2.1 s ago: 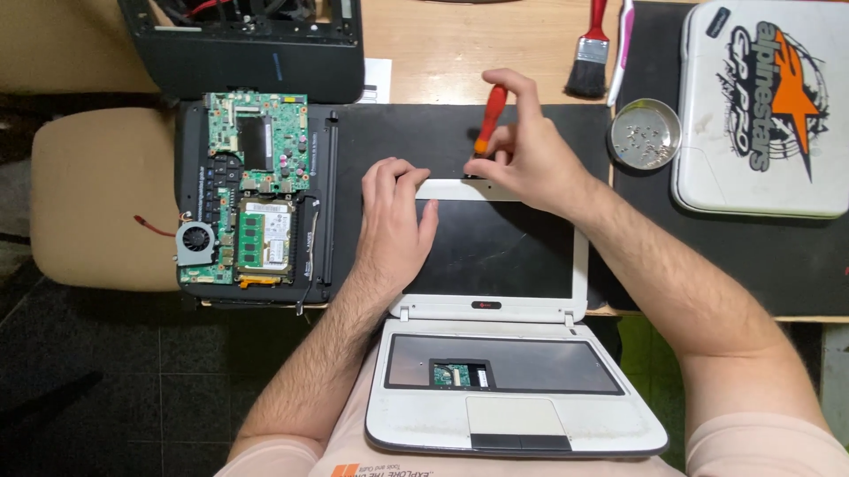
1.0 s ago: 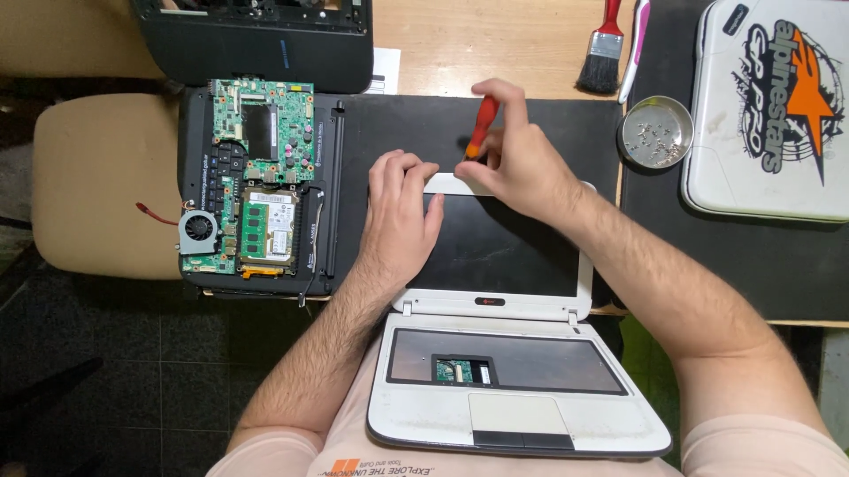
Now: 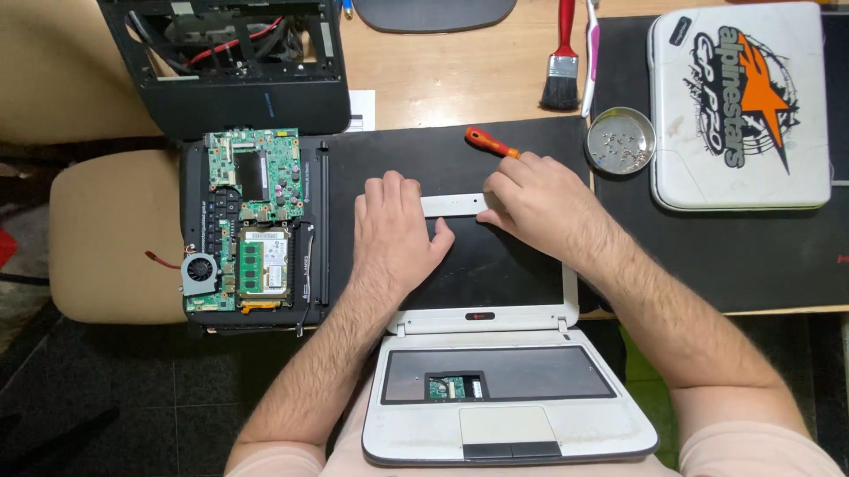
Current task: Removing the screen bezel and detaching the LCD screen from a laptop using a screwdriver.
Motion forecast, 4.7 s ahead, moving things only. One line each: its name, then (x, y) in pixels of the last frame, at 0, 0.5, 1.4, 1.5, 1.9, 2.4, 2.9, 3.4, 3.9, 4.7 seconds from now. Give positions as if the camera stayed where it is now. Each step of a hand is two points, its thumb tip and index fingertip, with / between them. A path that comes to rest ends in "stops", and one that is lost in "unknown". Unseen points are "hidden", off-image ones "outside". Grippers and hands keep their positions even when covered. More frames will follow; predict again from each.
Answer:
red and orange screwdriver: (499, 147) (499, 147) (499, 147) (499, 147) (499, 147) (499, 147) (499, 147) (499, 147) (499, 147) (526, 143)
white plastic screen bezel: (478, 260) (479, 260) (480, 262) (481, 263) (480, 263) (482, 264) (484, 268) (490, 281) (483, 256) (440, 177)
left hand: (436, 225)/(418, 201) (436, 225)/(418, 196) (432, 222)/(394, 202) (430, 224)/(391, 204) (420, 235)/(384, 212) (403, 273)/(378, 263) (399, 316)/(376, 301) (396, 327)/(384, 311) (393, 312)/(396, 288) (359, 247)/(346, 208)
right hand: (483, 223)/(493, 195) (492, 220)/(531, 194) (542, 217)/(573, 197) (547, 217)/(576, 197) (553, 226)/(580, 196) (557, 270)/(588, 235) (566, 314)/(587, 282) (574, 329)/(572, 317) (575, 314)/(570, 250) (556, 172)/(556, 167)

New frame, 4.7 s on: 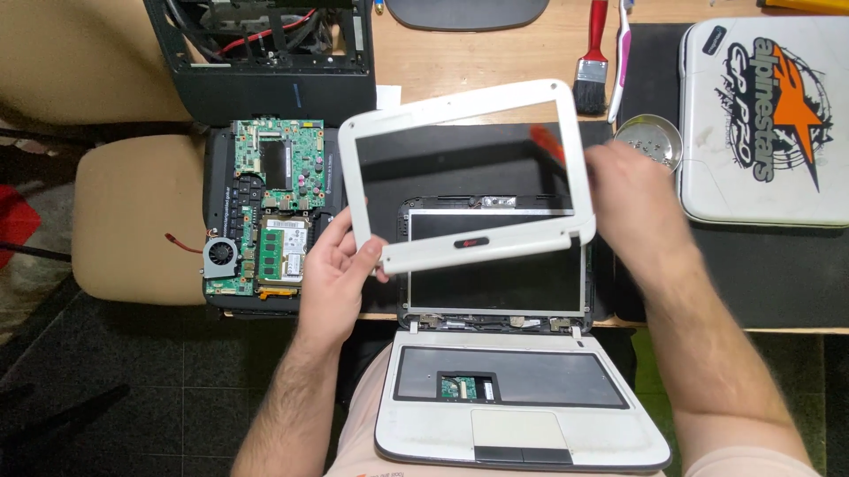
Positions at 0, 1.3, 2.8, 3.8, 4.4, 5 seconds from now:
red and orange screwdriver: (552, 146) hidden hidden (639, 239) (645, 198) (633, 202)
white plastic screen bezel: (463, 176) (471, 115) (473, 97) stops
left hand: (378, 242)/(367, 203) (391, 167)/(365, 146) (404, 186)/(375, 150) (411, 250)/(403, 213) (408, 240)/(408, 213) (408, 240)/(408, 215)
right hand: (580, 177)/(580, 172) (562, 181)/(551, 160) (566, 162)/(554, 137) (632, 249)/(651, 225) (612, 207)/(654, 185) (608, 209)/(655, 183)

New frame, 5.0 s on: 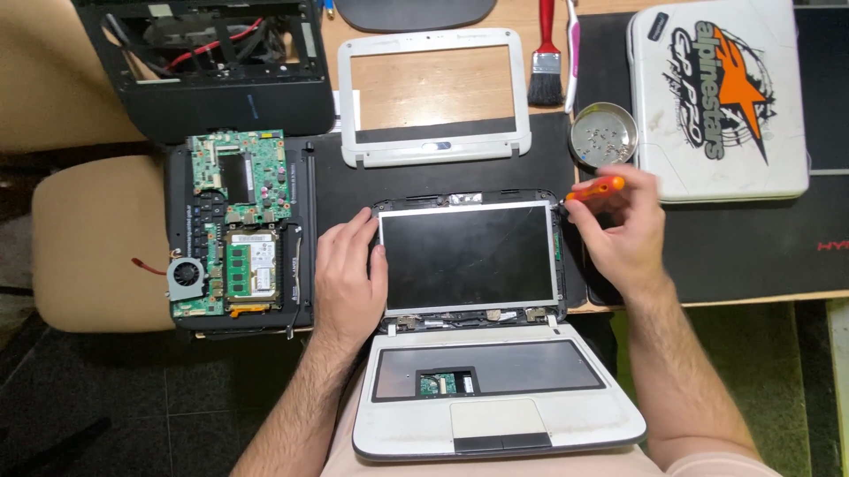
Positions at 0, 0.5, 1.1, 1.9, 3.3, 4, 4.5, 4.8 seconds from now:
red and orange screwdriver: (593, 191) (575, 199) (590, 192) (589, 191) (671, 124) (461, 228) (391, 270) (392, 269)
left hand: (378, 246)/(376, 220) (379, 245)/(376, 223) (378, 244)/(374, 222) (378, 244)/(375, 222) (374, 245)/(374, 222) (378, 304)/(377, 224) (382, 313)/(380, 224) (381, 313)/(379, 225)
right hand: (570, 199)/(612, 170) (594, 190)/(589, 184) (606, 180)/(618, 180) (598, 180)/(603, 180) (637, 123)/(637, 123) (448, 243)/(439, 237) (391, 289)/(380, 255) (390, 290)/(380, 257)

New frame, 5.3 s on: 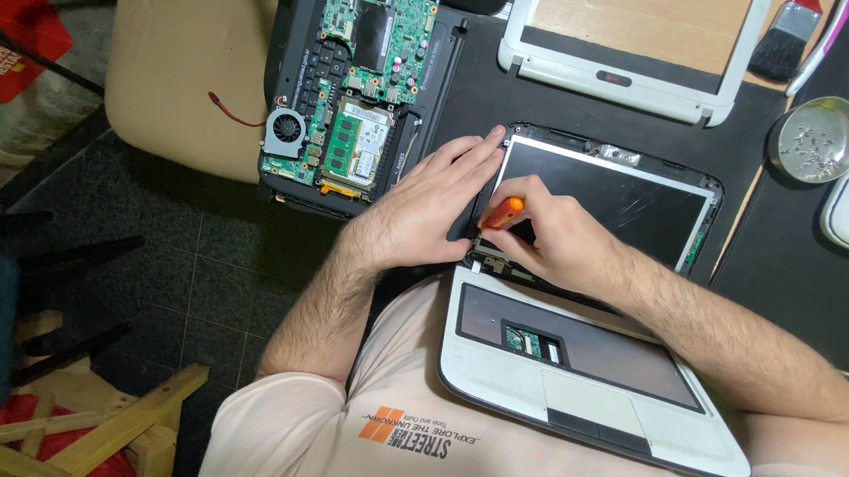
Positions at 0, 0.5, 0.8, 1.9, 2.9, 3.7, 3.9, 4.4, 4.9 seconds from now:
red and orange screwdriver: (499, 216) (494, 235) (490, 251) (483, 243) (509, 210) outside outside (809, 121) (541, 89)
left hand: (463, 245)/(503, 152) (462, 244)/(502, 152) (464, 246)/(504, 151) (464, 248)/(502, 149) (460, 243)/(502, 150) (476, 225)/(506, 147) (503, 188)/(506, 139) (509, 174)/(510, 147) (498, 174)/(508, 156)
right hand: (492, 230)/(494, 198) (483, 252)/(451, 246) (481, 265)/(476, 246) (480, 251)/(468, 231) (507, 210)/(491, 197) (800, 150)/(824, 142) outside (761, 125)/(742, 122) (522, 110)/(557, 29)

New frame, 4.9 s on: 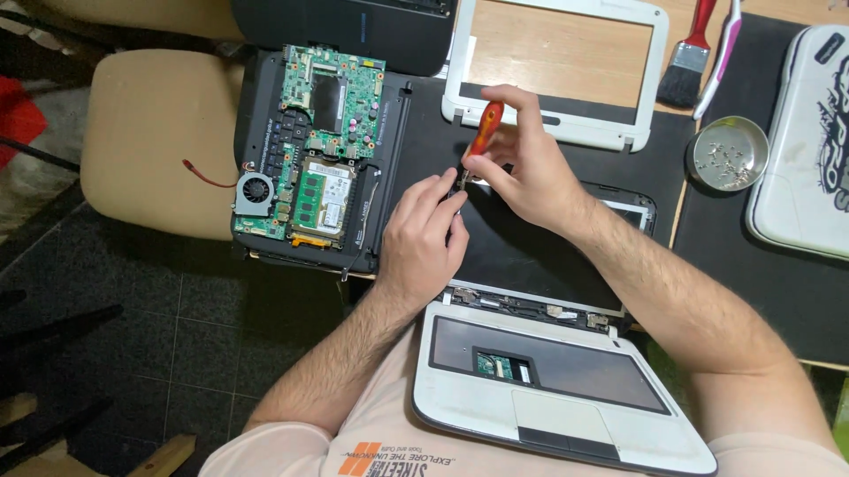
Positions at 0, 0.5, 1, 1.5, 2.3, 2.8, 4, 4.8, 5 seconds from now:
red and orange screwdriver: (483, 136) (475, 153) (468, 159) (469, 159) (465, 162) (464, 150) (470, 152) (468, 171) (461, 161)
right hand: (470, 156)/(488, 87) (464, 169)/(478, 117) (458, 169)/(448, 147) (465, 156)/(463, 134) (461, 165)/(452, 144) (475, 143)/(447, 125) (467, 153)/(453, 126) (457, 180)/(457, 144) (473, 149)/(448, 151)

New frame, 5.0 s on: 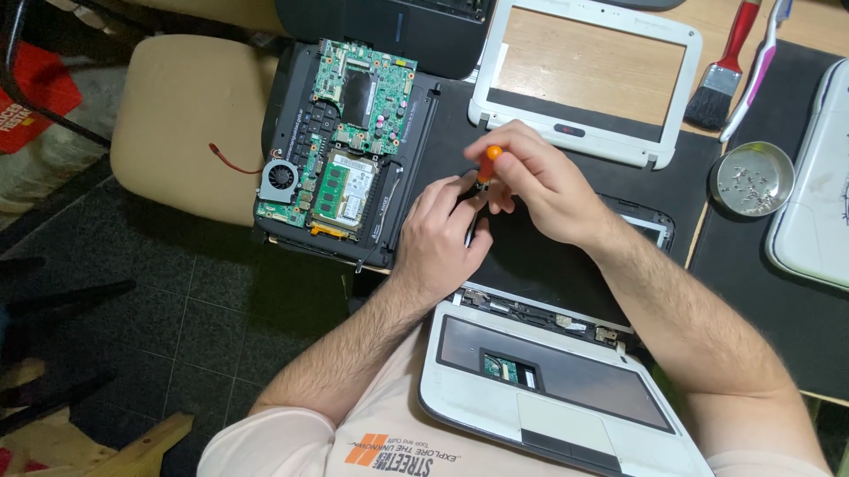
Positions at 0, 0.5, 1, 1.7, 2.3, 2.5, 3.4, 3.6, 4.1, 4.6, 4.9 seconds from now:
red and orange screwdriver: (487, 166) (491, 169) (497, 160) (700, 149) outside outside (700, 321) (701, 336) (693, 351) (693, 344) (685, 347)
left hand: (481, 220)/(485, 198) (482, 220)/(487, 199) (480, 220)/(486, 198) (484, 221)/(487, 195) (507, 232)/(488, 185) (507, 231)/(489, 184) (502, 229)/(487, 190) (501, 228)/(487, 190) (490, 214)/(491, 189) stops
right hand: (500, 154)/(474, 155) (490, 168)/(480, 150) (483, 167)/(474, 132) (689, 152)/(690, 134) outside outside (663, 321)/(743, 307) (667, 331)/(741, 330) (695, 371)/(716, 344) (742, 358)/(701, 345) (709, 363)/(694, 347)

